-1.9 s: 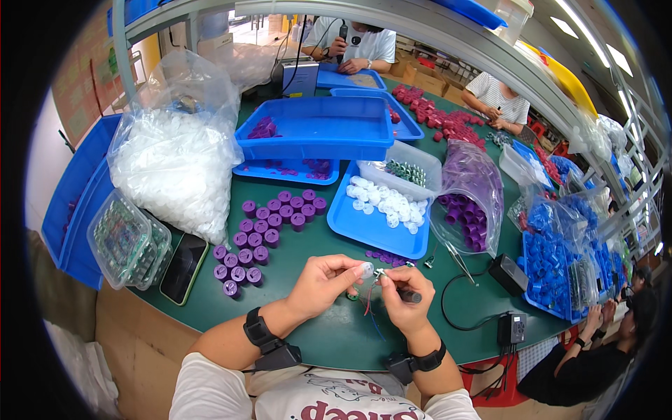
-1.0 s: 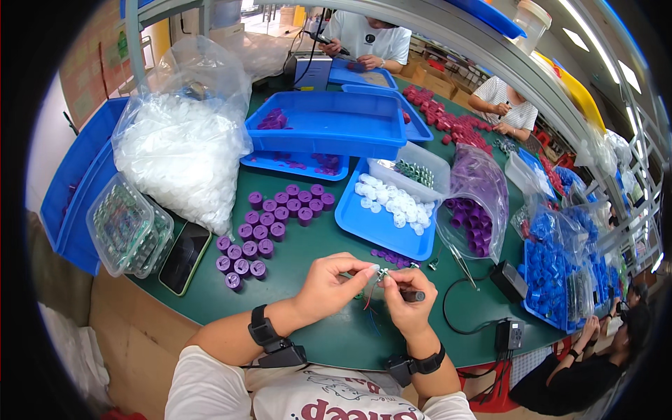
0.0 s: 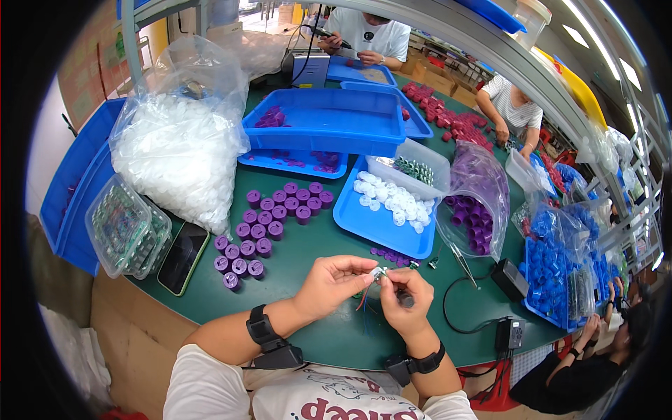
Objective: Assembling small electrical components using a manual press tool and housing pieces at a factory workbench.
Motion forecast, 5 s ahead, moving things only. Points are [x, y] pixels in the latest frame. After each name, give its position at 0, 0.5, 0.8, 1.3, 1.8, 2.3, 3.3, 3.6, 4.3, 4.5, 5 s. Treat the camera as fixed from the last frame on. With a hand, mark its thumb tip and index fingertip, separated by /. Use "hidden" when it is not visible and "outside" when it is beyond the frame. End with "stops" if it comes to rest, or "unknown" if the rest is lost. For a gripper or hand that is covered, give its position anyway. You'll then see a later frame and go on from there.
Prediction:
white plastic disc: [376, 273] [379, 276] [379, 287] [373, 282] [375, 273] [384, 267] [368, 276] [367, 281] [368, 277] [373, 277] [391, 284]
round green circuit board with wires: [381, 274] [382, 277] [382, 288] [377, 283] [379, 273] [386, 272] [370, 277] [369, 282] [370, 278] [375, 278] [396, 285]
left hand: [368, 278]/[376, 264] [368, 284]/[379, 276] [366, 291]/[381, 282] [367, 283]/[373, 273] [367, 276]/[369, 271] [372, 293]/[384, 272] [368, 278]/[372, 268] [367, 282]/[370, 273] [365, 276]/[370, 267] [370, 276]/[375, 267] [259, 275]/[271, 256]
right hand: [383, 279]/[388, 275] [398, 285]/[389, 273] [391, 283]/[386, 279] [387, 283]/[386, 280] [383, 281]/[386, 279] [391, 277]/[392, 275] [383, 278]/[380, 268] [376, 284]/[375, 275] [382, 279]/[379, 272] [385, 280]/[381, 280] [407, 286]/[405, 285]

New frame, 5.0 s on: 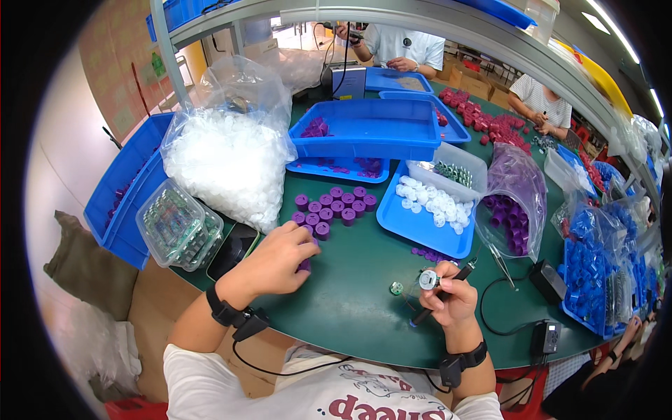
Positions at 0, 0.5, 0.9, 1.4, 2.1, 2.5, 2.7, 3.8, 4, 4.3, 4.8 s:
black pen-shaped press tool: [443, 293] [447, 308] [453, 312] [462, 309] [465, 320] [450, 330] [432, 323] [381, 305] [372, 309] [380, 307] [466, 281]
purple cylindrical housing: [303, 266] [377, 274] [417, 286] [441, 311] [448, 314] [434, 317] [403, 302] [368, 311] [367, 313] [370, 309] [371, 274]
left hand: [303, 271]/[316, 253] [372, 276]/[378, 262] [409, 295]/[418, 271] [443, 322]/[453, 298] [446, 324]/[450, 308] [435, 328]/[438, 308] [405, 314]/[409, 294] [383, 322]/[377, 309] [382, 320]/[376, 310] [381, 317]/[377, 305] [365, 257]/[371, 270]
right hand: [442, 282]/[440, 281] [434, 293]/[430, 289] [434, 297]/[429, 293] [459, 305]/[450, 299] [464, 309]/[447, 310] [457, 315]/[440, 318] [409, 314]/[409, 303] [391, 288]/[394, 312] [372, 309]/[384, 318] [384, 296]/[390, 313] [521, 255]/[484, 285]

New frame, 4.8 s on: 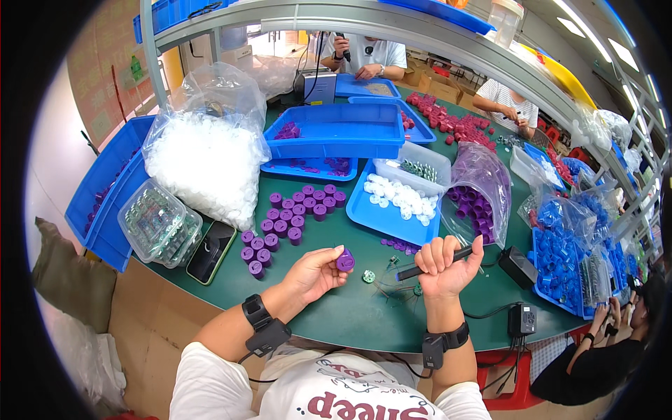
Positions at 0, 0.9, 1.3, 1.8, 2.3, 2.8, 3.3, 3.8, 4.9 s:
black pen-shaped press tool: [435, 262] [417, 256] [389, 277] [436, 268] [424, 271] [418, 277] [417, 283] [411, 291] [412, 293]
purple cylindrical housing: [294, 235] [294, 235] [294, 235] [294, 235] [294, 235] [294, 235] [294, 235] [294, 235] [373, 268]
white plastic disc: hidden hidden hidden hidden [388, 247] [389, 253] [398, 257] [392, 271] [387, 272]
round green circuit board with wires: [369, 276] [369, 276] [384, 268] [404, 256] [400, 253] [394, 257] [403, 258] [394, 272] [390, 276]
left hand: [338, 247]/[344, 259] [318, 128]/[307, 122] [368, 171]/[364, 168] [376, 201]/[372, 198] [383, 246]/[384, 248] [385, 258]/[389, 255] [390, 268]/[396, 258] [372, 280]/[381, 256] [368, 279]/[374, 256]
right hand: [485, 236]/[452, 266] [399, 261]/[399, 255] [377, 282]/[373, 279] [411, 260]/[412, 257] [406, 255]/[406, 255] [400, 259]/[402, 264] [405, 260]/[410, 260] [409, 271]/[403, 272] [398, 278]/[395, 275]

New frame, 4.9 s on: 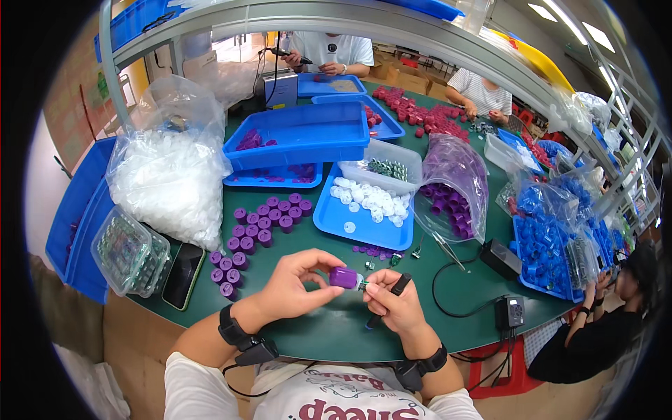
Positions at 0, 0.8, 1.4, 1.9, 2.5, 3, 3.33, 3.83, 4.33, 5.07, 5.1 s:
black pen-shaped press tool: [388, 300] [409, 303] [406, 306] [378, 304] [399, 285] [338, 292] [329, 288] [327, 292] [367, 255] [395, 265] [400, 267]
purple cylindrical housing: [343, 278] [397, 310] [397, 307] [352, 288] [339, 294] [330, 300] [321, 296] [308, 289] [295, 283] hidden hidden
left hand: [339, 291]/[343, 267] [393, 317]/[398, 300] [386, 315]/[388, 299] [354, 300]/[354, 281] [344, 303]/[342, 286] [340, 307]/[336, 296] [340, 304]/[338, 290] [329, 301]/[327, 284] [311, 294]/[308, 273] [335, 160]/[335, 138] [379, 192]/[378, 168]
right hand: [371, 286]/[368, 283] [415, 299]/[403, 295] [413, 292]/[397, 293] [357, 296]/[354, 287] [447, 262]/[404, 294] [352, 272]/[350, 299] [315, 268]/[329, 291] [323, 269]/[330, 293] [406, 223]/[381, 258] [431, 237]/[407, 264] [433, 239]/[409, 265]

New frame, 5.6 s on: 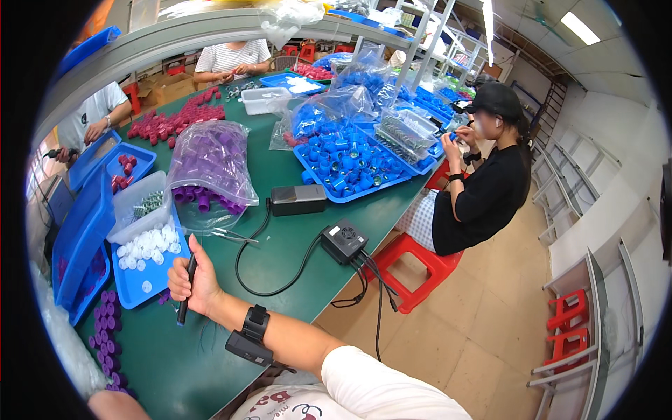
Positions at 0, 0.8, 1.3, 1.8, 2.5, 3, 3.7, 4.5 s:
black pen-shaped press tool: [188, 286] [186, 290] [188, 288] [189, 286] [182, 293] [185, 262] [224, 288] [210, 274]
white plastic disc: [147, 286] [147, 286] [147, 286] [147, 286] [147, 286] [139, 274] [157, 327] [151, 325]
round green circuit board with wires: [210, 304] [210, 304] [210, 304] [210, 304] [210, 304] [210, 304] [217, 301] [196, 279]

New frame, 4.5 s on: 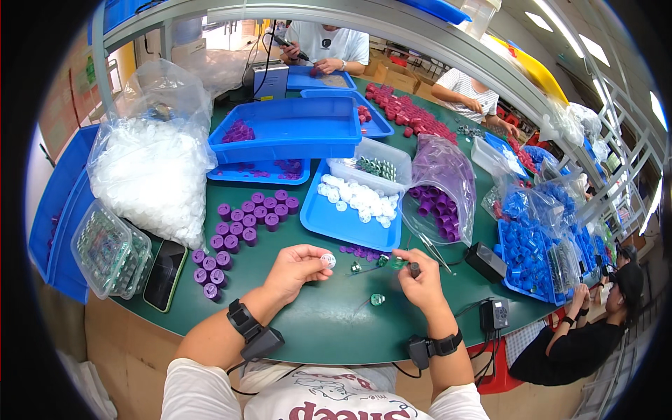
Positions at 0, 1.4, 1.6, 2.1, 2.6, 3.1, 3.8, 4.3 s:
black pen-shaped press tool: [413, 269] [375, 279] [370, 277] [353, 283] [366, 296] [377, 298] [377, 294] [387, 302]
purple cylindrical housing: [250, 236] [250, 236] [250, 236] [250, 236] [250, 236] [250, 236] [292, 251] [354, 294]
white plastic disc: [328, 260] [330, 272] [331, 270] [337, 268] [346, 277] [362, 283] [347, 276] hidden
round green circuit board with wires: [397, 262] [341, 275] [337, 272] [339, 272] [348, 279] [365, 284] [353, 278] hidden
left hand: [327, 260]/[328, 257] [333, 276]/[333, 264] [332, 275]/[335, 262] [330, 286]/[335, 266] [333, 286]/[342, 280] [284, 282]/[290, 257] [288, 262]/[287, 241] [354, 305]/[361, 280]
right hand: [400, 270]/[394, 256] [346, 272]/[349, 270] [346, 272]/[349, 272] [345, 274]/[348, 270] [354, 276]/[348, 280] [374, 286]/[369, 284] [362, 279]/[358, 279] [373, 291]/[366, 291]

